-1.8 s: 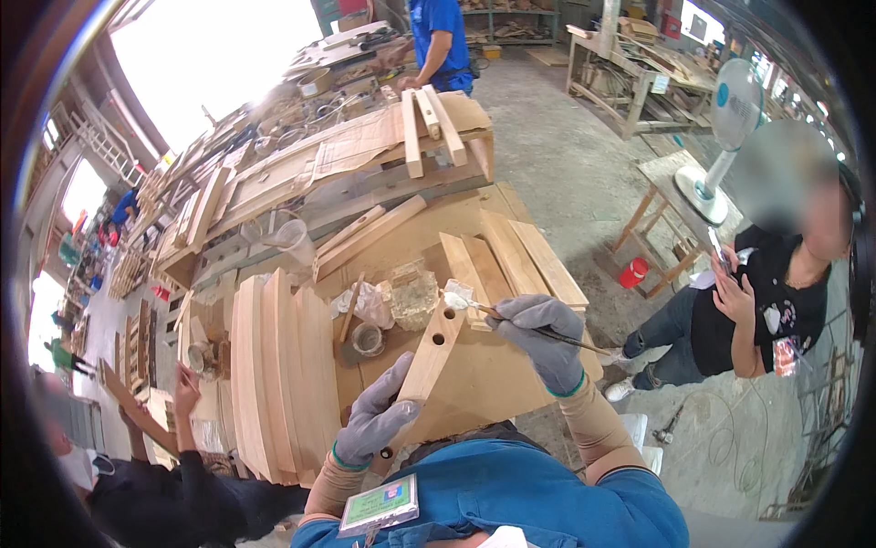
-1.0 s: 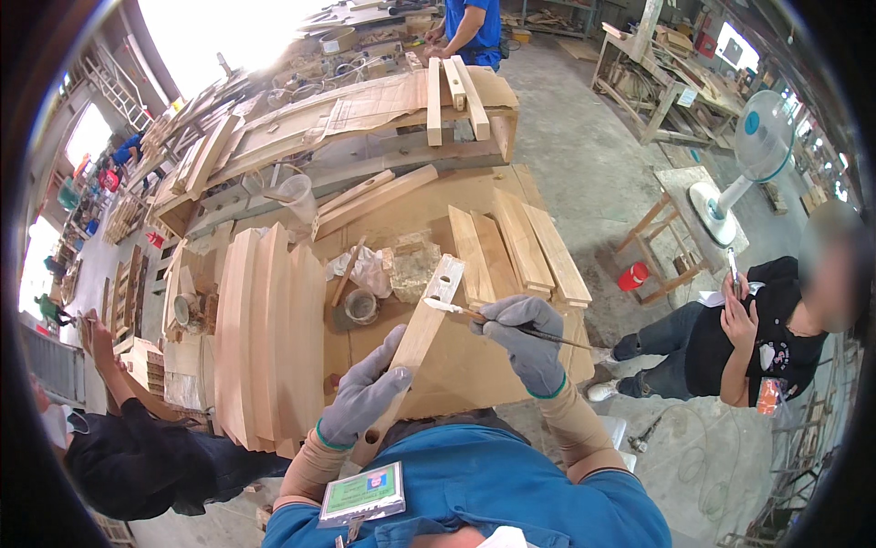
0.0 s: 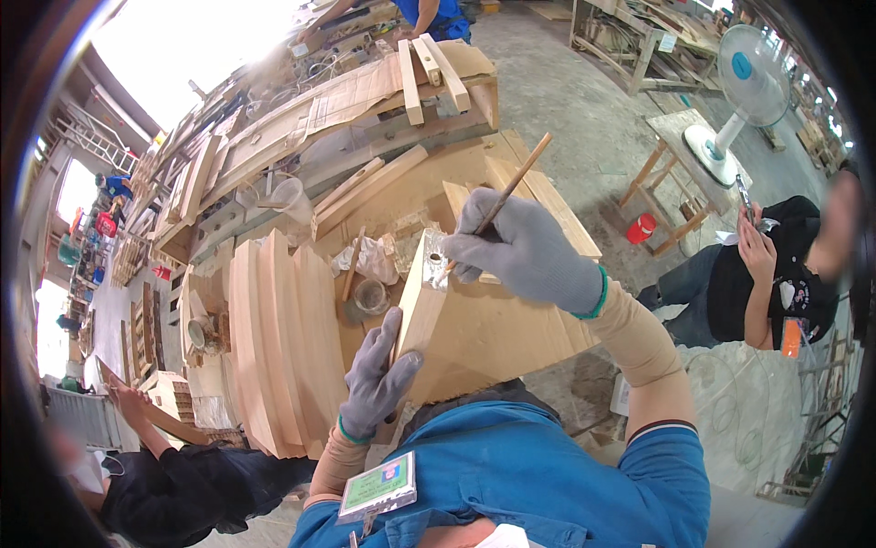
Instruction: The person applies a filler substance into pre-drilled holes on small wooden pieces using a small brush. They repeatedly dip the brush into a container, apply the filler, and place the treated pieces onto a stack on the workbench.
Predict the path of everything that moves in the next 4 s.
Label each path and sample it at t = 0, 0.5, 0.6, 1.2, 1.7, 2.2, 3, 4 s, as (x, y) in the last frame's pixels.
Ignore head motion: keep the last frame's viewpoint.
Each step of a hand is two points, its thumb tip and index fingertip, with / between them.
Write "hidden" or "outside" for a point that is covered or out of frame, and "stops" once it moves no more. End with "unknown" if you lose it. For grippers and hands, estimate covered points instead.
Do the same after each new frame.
wooden piece with drilled holes: (416, 318) (422, 323) (421, 323) (409, 319) (406, 352) (412, 343) (404, 333) (363, 312)
thin wooden-handled brush: (498, 204) (490, 189) (489, 186) (525, 223) (517, 212) (534, 208) (523, 257) (443, 317)
left hand: (417, 360)/(394, 312) (424, 366)/(398, 317) (421, 366)/(396, 318) (409, 349)/(401, 311) (398, 381)/(408, 332) (404, 377)/(404, 329) (409, 361)/(394, 314) (393, 345)/(352, 307)
right hand: (452, 241)/(474, 241) (445, 225)/(469, 225) (445, 226)/(468, 226) (500, 224)/(507, 223) (506, 212)/(508, 209) (535, 209)/(543, 210) (500, 245)/(516, 252) (412, 307)/(428, 308)

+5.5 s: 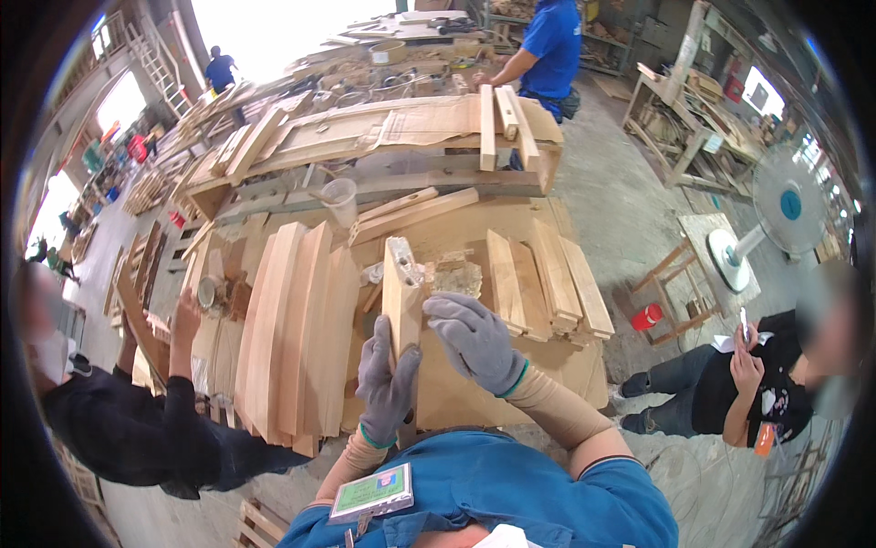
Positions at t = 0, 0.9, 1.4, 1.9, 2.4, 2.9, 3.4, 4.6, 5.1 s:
wooden piece with drilled holes: (402, 318) (442, 284) (464, 172) (474, 103) (474, 110) stops
thin wooden-handled brush: hidden hidden (484, 195) (475, 105) (483, 201) (489, 351) hidden hidden hidden
left hand: (413, 354)/(382, 319) (443, 285)/(433, 268) (419, 274)/(406, 252) (382, 286)/(373, 282) (417, 300)/(408, 293) (427, 380)/(416, 368) (321, 415)/(315, 396) (301, 377)/(294, 354) (338, 394)/(340, 388)
right hand: (438, 331)/(442, 328) (464, 354)/(481, 309) (467, 209)/(477, 172) (467, 116)/(470, 113) (487, 237)/(474, 236) (483, 353)/(473, 332) (413, 256)/(410, 253) (307, 358)/(291, 321) (312, 420)/(308, 428)

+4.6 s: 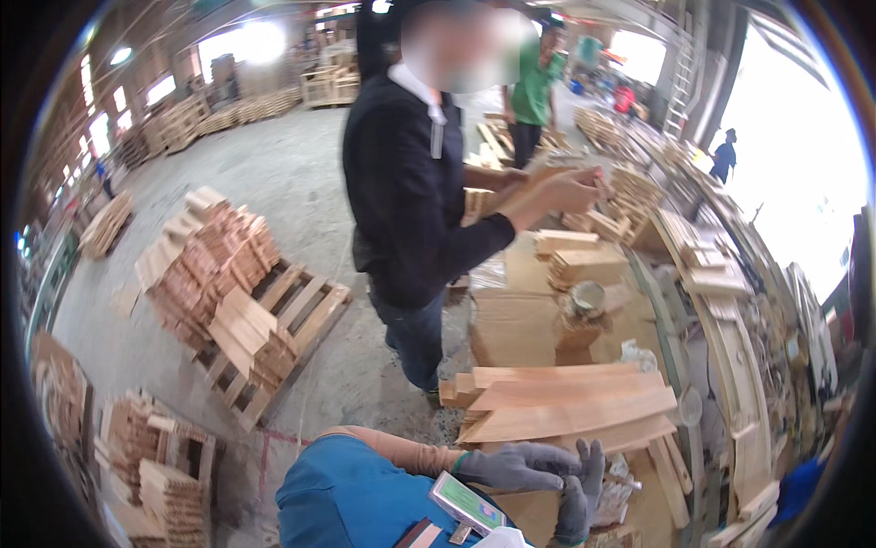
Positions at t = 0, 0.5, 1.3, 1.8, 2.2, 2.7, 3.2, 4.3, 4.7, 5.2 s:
small yellow and reddish-brown object: (509, 470) (509, 470) (509, 470) (509, 470) (509, 470) (509, 470) (509, 470) (520, 489) (525, 496) (526, 502)
left hand: (554, 487)/(572, 466) (518, 486)/(521, 481) outside outside unknown
right hand: (568, 478)/(595, 441) (497, 478)/(484, 468) (501, 491)/(490, 511) outside outside/(508, 539) (534, 541)/(524, 536) outside/(523, 545) (502, 479)/(511, 473) (533, 515)/(536, 509) (537, 535)/(544, 524)

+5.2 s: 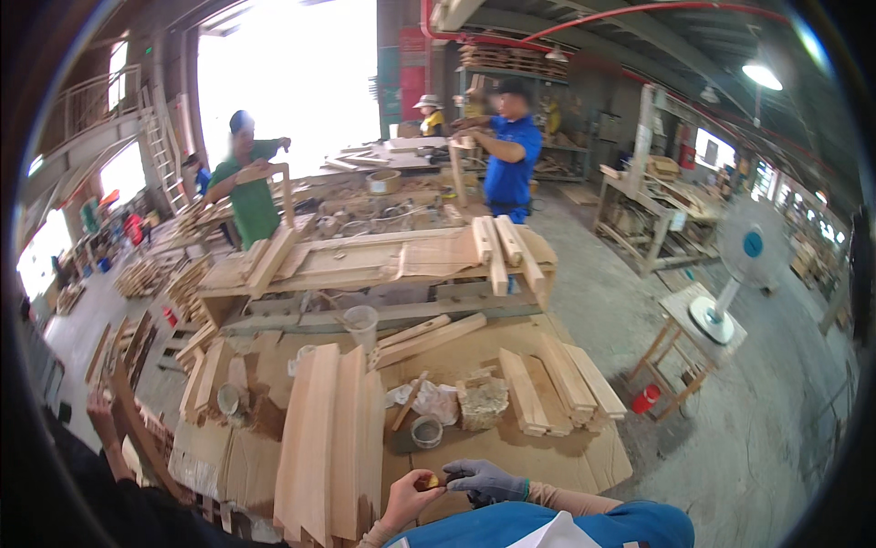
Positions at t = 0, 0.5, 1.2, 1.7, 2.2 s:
small yellow and reddish-brown object: (428, 482) (443, 473) stops

